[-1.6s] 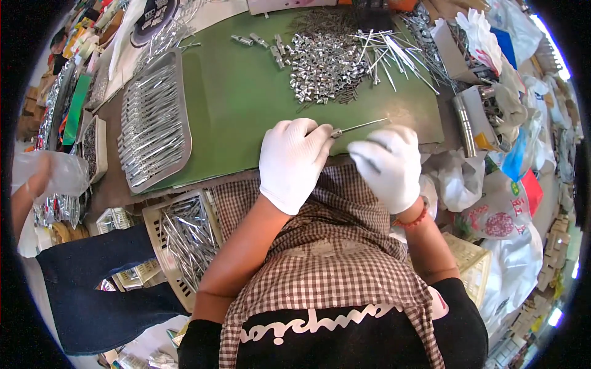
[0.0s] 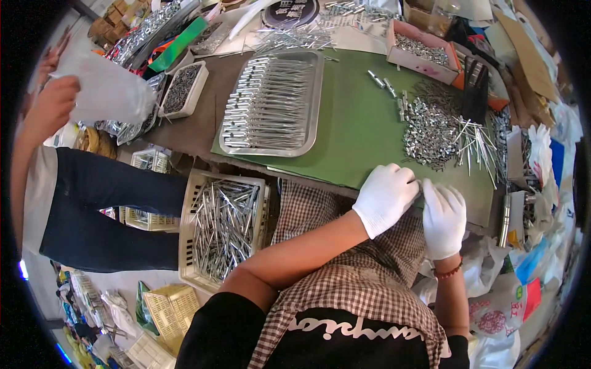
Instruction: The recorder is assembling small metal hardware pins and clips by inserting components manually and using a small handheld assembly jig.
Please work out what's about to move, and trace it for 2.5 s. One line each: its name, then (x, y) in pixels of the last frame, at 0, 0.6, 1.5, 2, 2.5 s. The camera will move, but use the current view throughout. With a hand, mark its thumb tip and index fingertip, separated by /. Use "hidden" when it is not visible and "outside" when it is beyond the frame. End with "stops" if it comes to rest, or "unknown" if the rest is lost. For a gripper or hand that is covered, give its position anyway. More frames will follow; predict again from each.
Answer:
metal pin with clip fitting: (418, 184) (436, 189) (258, 76) hidden hidden
left hand: (412, 194)/(413, 187) (418, 191)/(420, 184) (250, 85)/(250, 80) (210, 62)/(233, 65) (232, 57)/(236, 49)
right hand: (431, 201)/(427, 183) (498, 216)/(513, 201) (471, 163)/(476, 156) (472, 169)/(477, 161) (472, 185)/(476, 178)

